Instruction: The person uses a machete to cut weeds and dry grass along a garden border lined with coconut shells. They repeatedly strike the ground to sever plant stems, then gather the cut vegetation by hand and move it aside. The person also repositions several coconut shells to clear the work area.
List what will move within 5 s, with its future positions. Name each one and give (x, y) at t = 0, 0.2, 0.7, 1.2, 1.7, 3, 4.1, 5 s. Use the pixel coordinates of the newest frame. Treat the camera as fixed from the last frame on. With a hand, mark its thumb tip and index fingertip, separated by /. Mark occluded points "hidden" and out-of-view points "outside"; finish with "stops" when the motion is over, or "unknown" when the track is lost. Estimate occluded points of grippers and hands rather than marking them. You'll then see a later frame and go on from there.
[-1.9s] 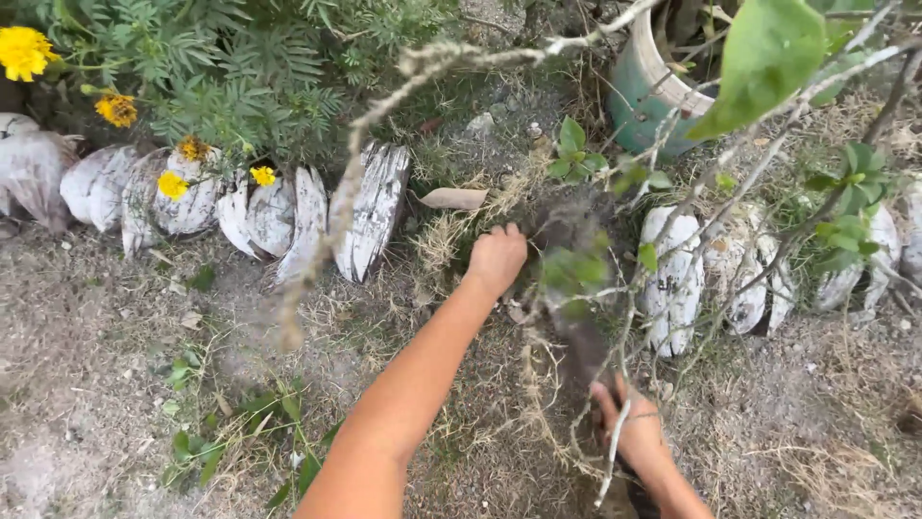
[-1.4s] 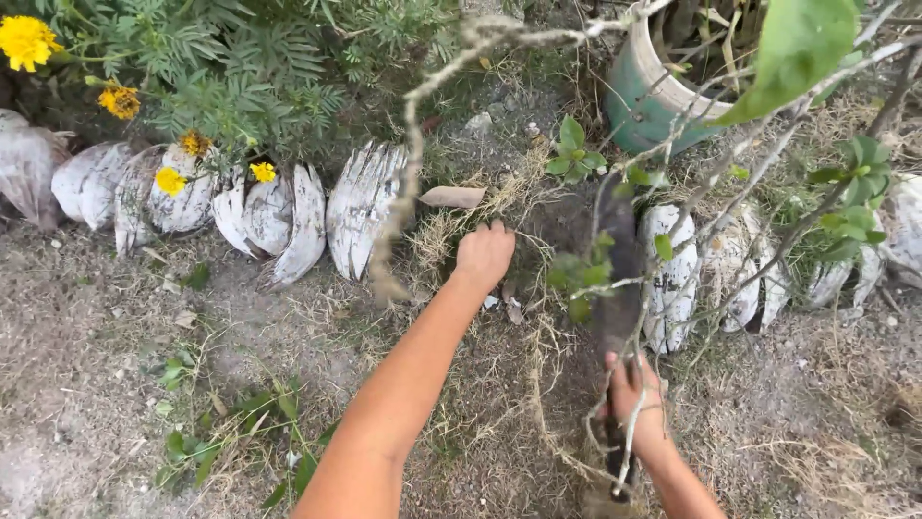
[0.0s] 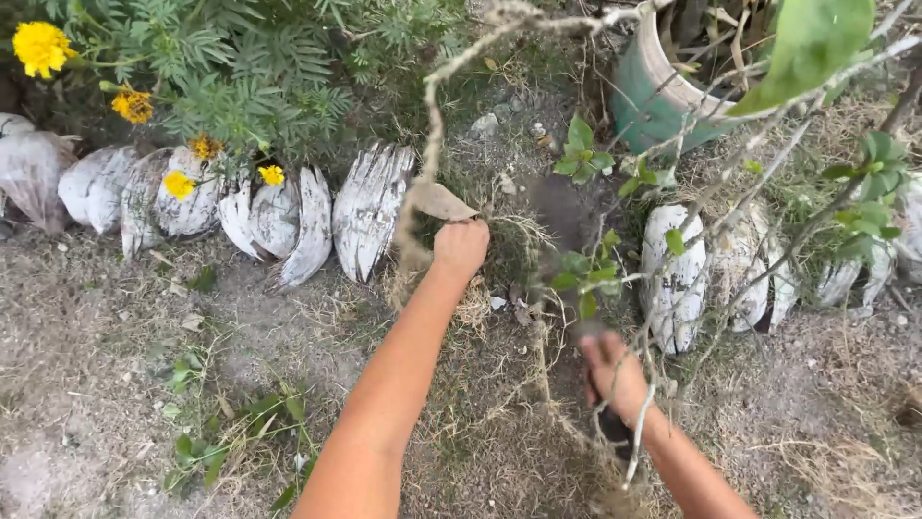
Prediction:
machete with black handle: (579, 306) (579, 322) (593, 310) (563, 343) (538, 373) (595, 254) (549, 304) (574, 346)
bunch of dry grass and weeds: (468, 252) (471, 257) (480, 264) (464, 271) (448, 300) (457, 299) (438, 303) (388, 342)
dry tan leaf: (444, 203) (442, 200) (444, 205) (440, 208) (420, 225) (407, 244) hidden hidden
left hand: (472, 233)/(472, 241) (469, 237)/(467, 244) (457, 247)/(443, 243) (451, 251)/(451, 283) (428, 286)/(441, 287) (445, 228)/(440, 214) (415, 274)/(417, 276) (490, 248)/(465, 216)
right hand: (581, 342)/(581, 358) (582, 349)/(585, 367) (582, 349)/(579, 362) (566, 364)/(565, 371) (556, 397)/(562, 409) (571, 297)/(572, 317) (557, 341)/(567, 354) (582, 387)/(578, 384)

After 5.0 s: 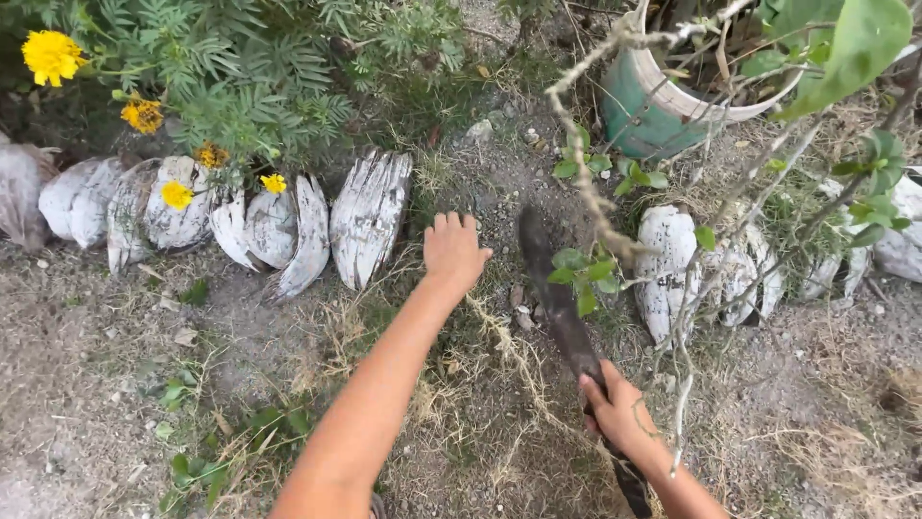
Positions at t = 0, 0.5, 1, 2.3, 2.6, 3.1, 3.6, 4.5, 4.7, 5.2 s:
machete with black handle: (576, 346) (576, 327) (567, 333) (579, 305) (582, 275) (561, 311) (540, 343) (577, 385) (601, 375) (621, 376)
bunch of dry grass and weeds: (439, 346) (439, 346) (439, 346) (439, 346) (439, 346) (439, 346) (391, 355) (391, 363) stops
left hand: (490, 253)/(464, 222) (451, 268)/(452, 271) (445, 259)/(449, 268) (475, 253)/(456, 230) (451, 246)/(455, 245) (453, 261)/(458, 264) (435, 289)/(433, 296) (498, 333)/(485, 267) (481, 309)/(468, 284) (460, 321)/(458, 287)
right hand: (586, 386)/(582, 383) (594, 379)/(586, 371) (581, 364)/(576, 367) (587, 334)/(596, 348) (594, 311)/(597, 330) (576, 334)/(577, 343) (560, 368)/(560, 373) (590, 425)/(587, 423) (611, 424)/(610, 432) (638, 419)/(636, 420)

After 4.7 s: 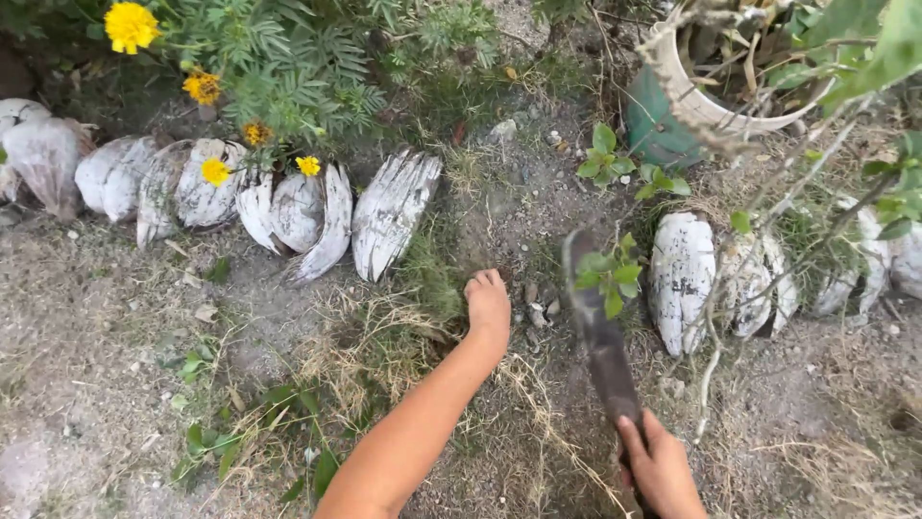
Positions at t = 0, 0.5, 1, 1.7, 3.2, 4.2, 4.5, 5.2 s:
machete with black handle: (612, 378) (633, 380) (597, 387) (548, 396) (531, 365) (531, 388) (543, 415) (529, 295)
white cracked coconut husk: (393, 212) (393, 212) (393, 212) (393, 212) (393, 212) (393, 212) (393, 212) (373, 211)
bunch of dry grass and weeds: (403, 353) (403, 353) (403, 353) (421, 363) (416, 367) (407, 386) stops
left hand: (496, 307)/(484, 283) (474, 318)/(475, 284) (469, 306)/(470, 318) (441, 288)/(445, 305) (418, 288)/(418, 297) (412, 293)/(445, 256) (433, 259)/(443, 212) (391, 273)/(386, 268)
right hand: (621, 427)/(619, 435) (648, 424)/(645, 425) (611, 426)/(609, 433) (562, 419)/(555, 419) (541, 400)/(536, 407) (549, 431)/(547, 428) (561, 466)/(564, 449) (524, 340)/(517, 347)

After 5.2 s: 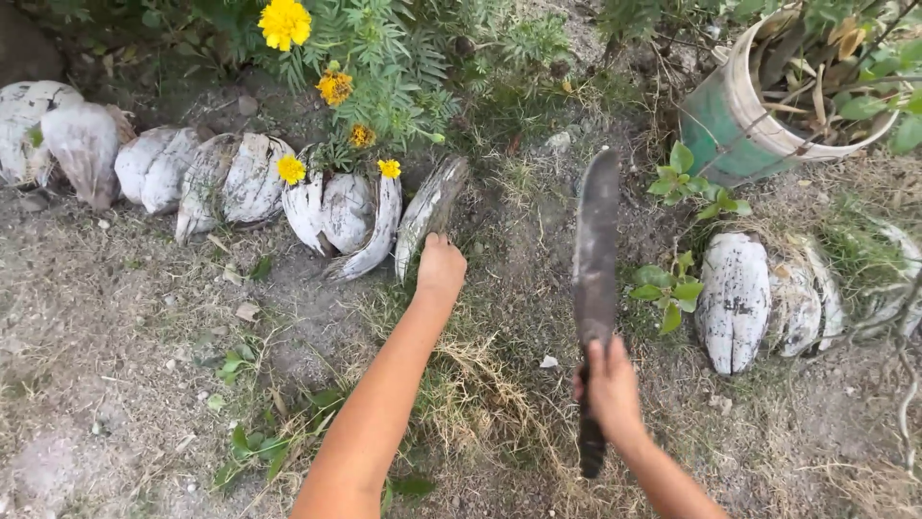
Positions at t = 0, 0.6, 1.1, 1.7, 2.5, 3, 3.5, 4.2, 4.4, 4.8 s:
machete with black handle: (595, 306) (516, 375) (580, 422) (695, 412) (683, 417) (682, 409) (674, 395) (582, 292) (608, 259) (638, 310)
white cracked coconut husk: (429, 215) (429, 248) (431, 382) (427, 377) (449, 207) (444, 216) stops
bunch of dry grass and weeds: (461, 389) (461, 389) (461, 389) (461, 389) (461, 389) (410, 439) (212, 369) (186, 374) stops
green leafy sprig: (317, 418) (317, 418) (317, 418) (317, 418) (317, 418) (317, 418) (315, 468) (331, 465) stops
left hand: (446, 278)/(440, 272) (411, 328)/(413, 317) (442, 467)/(442, 449) (445, 442)/(450, 337) (466, 263)/(448, 201) (422, 473)/(496, 440) (178, 399)/(237, 365) (368, 360)/(377, 345) (453, 271)/(453, 252) (518, 188)/(521, 181)
right hand: (591, 351)/(582, 357) (537, 409)/(533, 414) (606, 463)/(599, 455) (795, 477)/(769, 462) (768, 486)/(750, 465) (749, 461)/(750, 461) (722, 438)/(723, 450) (587, 306)/(582, 316) (610, 287)/(599, 298) (646, 337)/(646, 349)

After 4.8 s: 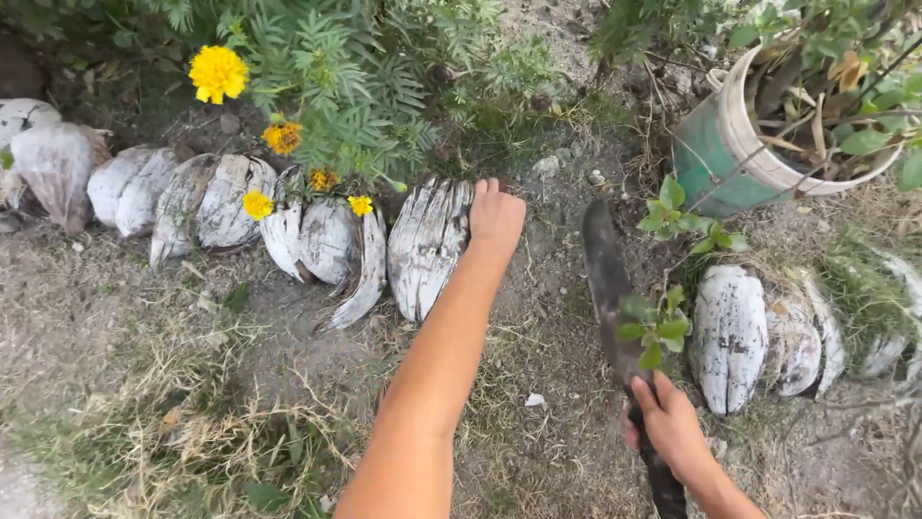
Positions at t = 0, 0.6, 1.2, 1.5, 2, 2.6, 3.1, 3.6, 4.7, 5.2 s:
machete with black handle: (627, 353) (580, 305) (541, 449) (577, 416) (576, 436) (632, 431) (651, 384) (578, 431) (649, 442) (663, 407)
bunch of dry grass and weeds: (180, 425) (180, 425) (180, 425) (180, 425) (115, 415) (109, 388) stops
green leafy sprig: (288, 483) (288, 483) (288, 483) (288, 483) (209, 478) (223, 453) stops
left hand: (505, 217)/(507, 209) (436, 351)/(430, 352) (315, 464)/(289, 381) outside/(312, 422) (136, 447)/(183, 391) (431, 447)/(464, 428) (512, 349)/(513, 343) (381, 353)/(382, 373) (544, 327)/(543, 276) (532, 346)/(540, 303)
right hand: (635, 383)/(635, 397) (590, 332)/(589, 339) (583, 492)/(584, 491) (589, 475)/(594, 479) (580, 492)/(579, 491) (633, 481)/(631, 492) (654, 437)/(645, 437) (585, 470)/(589, 482) (668, 464)/(661, 477) (671, 447)/(664, 457)

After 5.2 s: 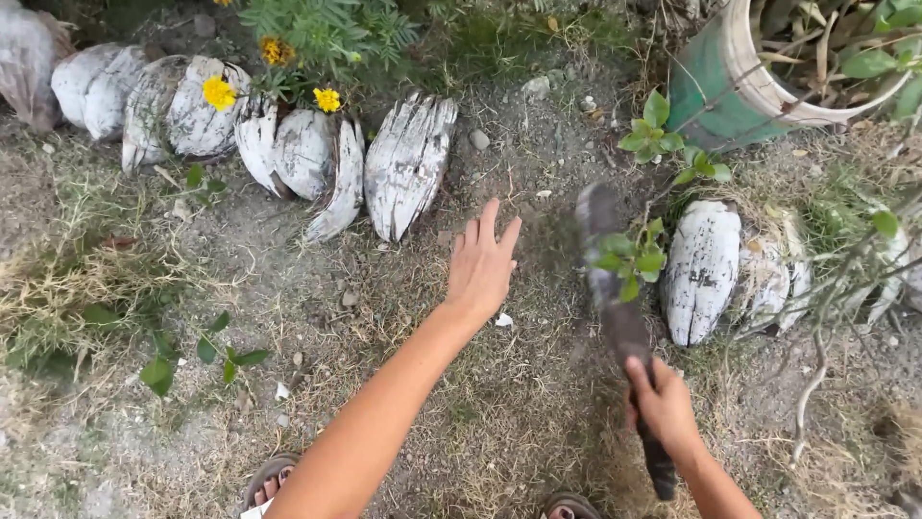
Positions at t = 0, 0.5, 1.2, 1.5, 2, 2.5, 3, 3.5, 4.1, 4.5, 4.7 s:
machete with black handle: (627, 334) (652, 343) (594, 375) (581, 375) (641, 406) (686, 394) (666, 379) (653, 383) (635, 415) (638, 394) (639, 393)
left hand: (504, 267)/(515, 223) (556, 279)/(558, 220) (526, 241)/(523, 263) (504, 222)/(500, 246) (563, 250)/(547, 270) (623, 305)/(575, 264) (600, 298)/(590, 311) (591, 302)/(593, 317) (581, 307)/(587, 302) (553, 321)/(559, 325) (551, 328)/(556, 338)
right hand: (629, 370)/(621, 380) (653, 373)/(647, 385) (604, 400)/(605, 413) (594, 403)/(590, 416) (649, 444)/(645, 454) (683, 435)/(682, 458) (679, 409)/(683, 411) (672, 412)/(676, 419) (653, 464)/(653, 466) (648, 419)/(644, 431) (646, 417)/(645, 430)

